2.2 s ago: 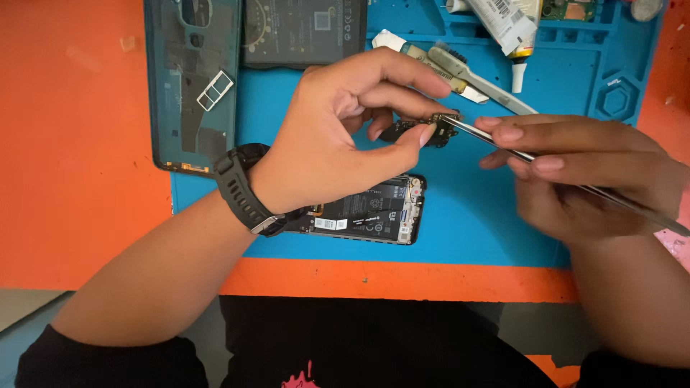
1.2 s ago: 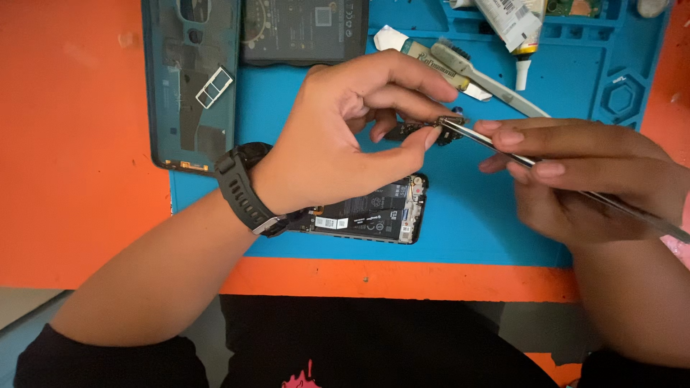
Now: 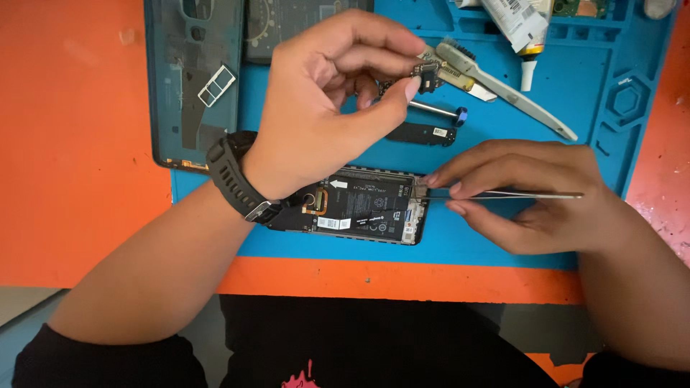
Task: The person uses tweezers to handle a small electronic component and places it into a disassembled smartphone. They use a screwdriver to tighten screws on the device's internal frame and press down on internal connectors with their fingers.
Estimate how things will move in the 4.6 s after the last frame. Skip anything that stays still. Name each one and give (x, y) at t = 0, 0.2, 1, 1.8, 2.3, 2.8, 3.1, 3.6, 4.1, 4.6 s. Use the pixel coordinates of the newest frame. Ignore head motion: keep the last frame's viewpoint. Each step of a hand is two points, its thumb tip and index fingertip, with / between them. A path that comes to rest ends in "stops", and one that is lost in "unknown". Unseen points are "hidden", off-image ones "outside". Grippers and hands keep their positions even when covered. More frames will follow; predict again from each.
small black circuit board: (425, 77) (426, 78) (428, 82) (433, 86) (457, 138) (479, 130) (484, 131) (489, 134) (485, 128) (481, 126)
metal tweezers: (501, 195) (501, 197) (500, 216) (555, 208) (615, 127) (563, 120) (570, 126) (608, 132) (625, 130) (619, 132)
left hand: (413, 85)/(415, 52) (415, 85)/(417, 52) (415, 90)/(417, 60) (420, 97)/(423, 71) (448, 143)/(451, 92) (464, 161)/(465, 131) (462, 151)/(468, 128) (460, 141)/(469, 132) (466, 146)/(472, 115) (462, 143)/(470, 108)
right hand: (460, 222)/(451, 194) (455, 216)/(452, 199) (452, 220)/(449, 208) (520, 212)/(505, 201) (566, 123)/(540, 112) (495, 135)/(496, 135) (499, 140)/(499, 142) (514, 137)/(524, 126) (508, 141)/(534, 125) (507, 139)/(526, 121)

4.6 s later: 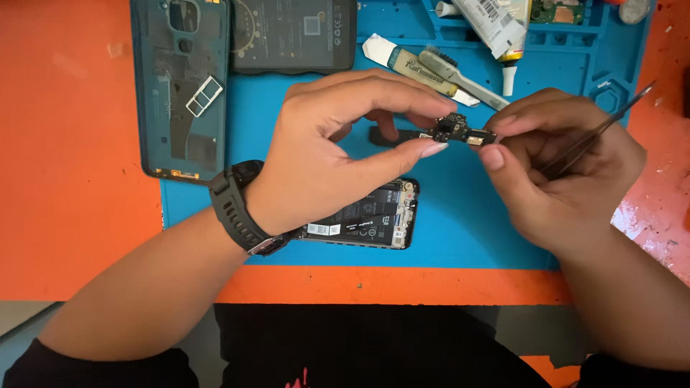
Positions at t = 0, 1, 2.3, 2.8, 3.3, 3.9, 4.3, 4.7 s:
small black circuit board: (460, 131) (436, 122) (438, 125) (439, 127) (439, 129) (435, 123) stops
metal tweezers: (593, 135) (590, 133) (547, 190) stops
left hand: (441, 148)/(445, 114) (424, 135)/(419, 106) (431, 139)/(418, 119) (429, 140)/(421, 121) (432, 145)/(424, 122) (428, 139)/(415, 119) stops
right hand: (488, 143)/(505, 125) (641, 128)/(586, 120) (500, 175)/(526, 181) (502, 186)/(526, 183) (499, 188)/(522, 187) (501, 176)/(530, 184) (498, 177)/(525, 183) (497, 169)/(527, 182)

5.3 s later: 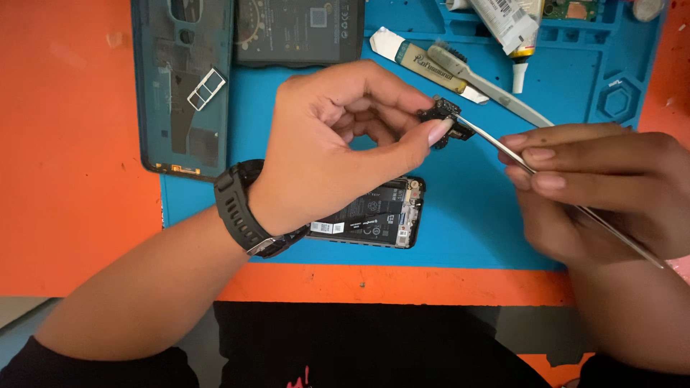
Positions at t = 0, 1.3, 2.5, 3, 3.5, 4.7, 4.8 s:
small black circuit board: (446, 119) (452, 128) (455, 140) (455, 139) (448, 144) (461, 136) (478, 144)
metal tweezers: (560, 192) (580, 203) (579, 200) (579, 201) (583, 213) (511, 156) (497, 164)
left hand: (439, 136)/(426, 115) (445, 152)/(440, 105) (449, 162)/(447, 120) (449, 161)/(445, 122) (443, 146)/(466, 110) (445, 146)/(434, 124) (453, 152)/(439, 147)
right hand: (505, 169)/(537, 185) (533, 211)/(577, 191) (543, 207)/(572, 190) (545, 204)/(569, 190) (547, 212)/(574, 195) (465, 165)/(527, 98) (450, 179)/(485, 137)

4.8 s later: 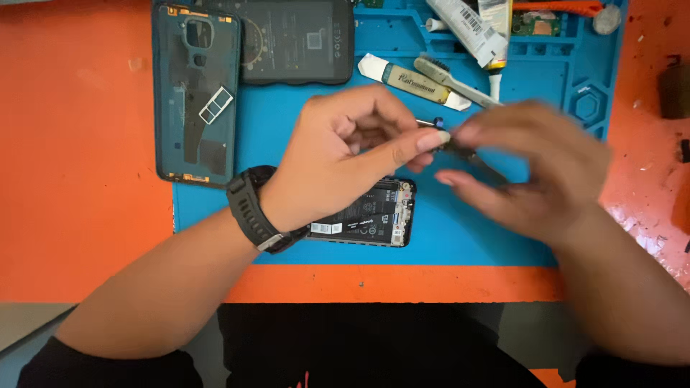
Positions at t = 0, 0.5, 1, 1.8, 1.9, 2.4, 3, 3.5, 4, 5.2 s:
small black circuit board: (453, 142) (451, 133) (455, 141) (453, 139) (454, 138) (484, 98) (467, 106) (477, 126) (437, 90) (424, 100)
opened smartphone with exposed battery: (341, 216) (341, 216) (341, 216) (341, 216) (341, 216) (341, 216) (332, 213) (355, 184) (350, 167) (353, 182)
left hand: (428, 147)/(418, 145) (427, 141)/(423, 136) (434, 155)/(431, 143) (434, 153)/(439, 122) (437, 156)/(439, 125) (387, 247)/(431, 193) (393, 251)/(420, 194) (392, 215)/(392, 134) (385, 140)/(371, 86) (369, 138)/(378, 119)
right hand: (434, 177)/(461, 138) (455, 147)/(486, 136) (466, 152)/(471, 136) (463, 152)/(478, 131) (465, 146)/(481, 132) (503, 109)/(519, 103) (486, 116)/(503, 107) (503, 131)/(514, 128) (458, 105)/(469, 97) (446, 115)/(455, 106)

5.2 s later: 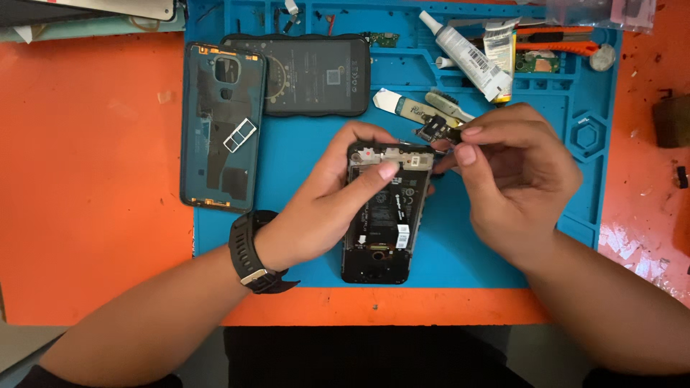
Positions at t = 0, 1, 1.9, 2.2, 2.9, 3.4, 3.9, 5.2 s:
small black circuit board: (440, 131) (415, 127) (476, 136) hidden hidden hidden (483, 159) (414, 160)
opened smartphone with exposed battery: (385, 213) (394, 229) (399, 229) (394, 225) (392, 216) (388, 213) (396, 226) (398, 184)
left hand: (389, 167)/(395, 148) (407, 213)/(422, 160) (409, 216)/(423, 164) (408, 218)/(418, 158) (394, 203)/(416, 145) (408, 216)/(407, 138) (414, 233)/(404, 184) (413, 240)/(390, 196)
right hand: (461, 146)/(469, 138) (418, 171)/(417, 140) (455, 127)/(495, 153) (481, 133)/(462, 147) (413, 241)/(393, 217) (408, 168)/(403, 148) (487, 167)/(492, 140) (431, 174)/(430, 165)

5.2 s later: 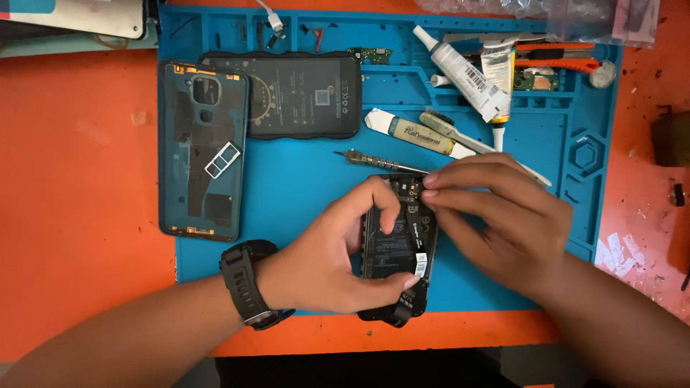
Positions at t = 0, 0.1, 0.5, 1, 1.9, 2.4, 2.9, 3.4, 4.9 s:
small black circuit board: (411, 190) (409, 190) (413, 184) (409, 196) (418, 204) (419, 207) (420, 210) (418, 206) (413, 215)
opened smartphone with exposed battery: (398, 247) (398, 248) (403, 248) (409, 250) (420, 254) (422, 254) (423, 253) (418, 250) (407, 257)
left hand: (411, 280)/(387, 232) (414, 276)/(387, 230) (416, 259)/(389, 235) (422, 291)/(392, 259) (422, 299)/(392, 264) (427, 298)/(392, 268) (429, 302)/(394, 267) (420, 286)/(390, 242) (390, 215)/(408, 199)
right hand: (429, 205)/(428, 196) (423, 206)/(422, 200) (436, 201)/(436, 192) (438, 218)/(433, 204) (438, 207)/(449, 172) (436, 211)/(456, 195) (448, 199)/(460, 192) (448, 206)/(456, 194) (438, 225)/(437, 212)

